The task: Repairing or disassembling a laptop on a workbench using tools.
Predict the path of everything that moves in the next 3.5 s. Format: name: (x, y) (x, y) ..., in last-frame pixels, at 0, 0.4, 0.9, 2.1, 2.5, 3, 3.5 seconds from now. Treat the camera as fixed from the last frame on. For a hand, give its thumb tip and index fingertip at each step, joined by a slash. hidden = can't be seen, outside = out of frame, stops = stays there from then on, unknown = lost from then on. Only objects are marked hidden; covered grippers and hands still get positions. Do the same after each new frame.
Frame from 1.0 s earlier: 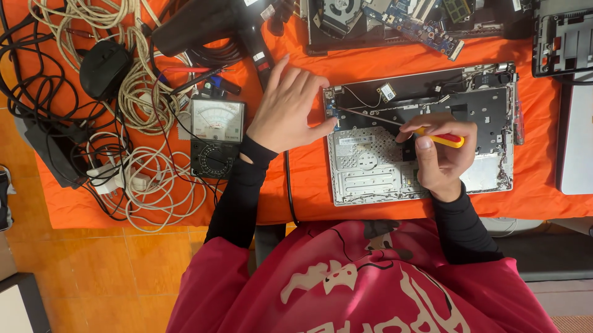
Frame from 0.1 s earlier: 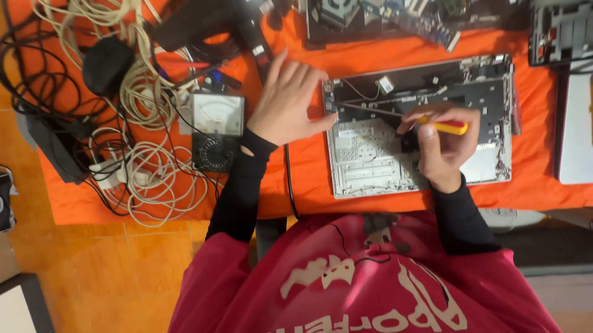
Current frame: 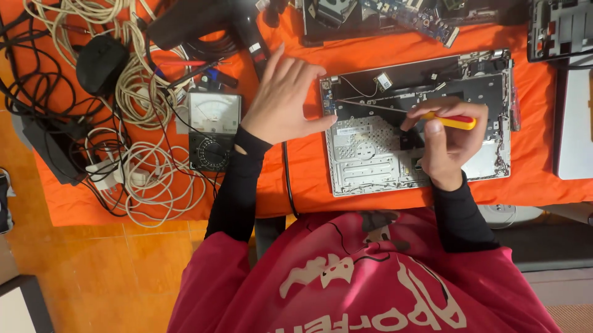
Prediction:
yellow and red screwdriver: (428, 116) (453, 115) (462, 124) (579, 138) (584, 149) (509, 110) (502, 104)
left hand: (334, 115)/(320, 75) (335, 116)/(328, 89) (333, 125)/(332, 76) (337, 125)/(334, 69) (332, 122)/(326, 66) (332, 130)/(329, 71) (330, 131)/(327, 74)
right hand: (430, 122)/(445, 116) (466, 118)/(479, 112) (473, 126)/(486, 123) outside outside (529, 116)/(534, 114) (521, 107)/(538, 101)

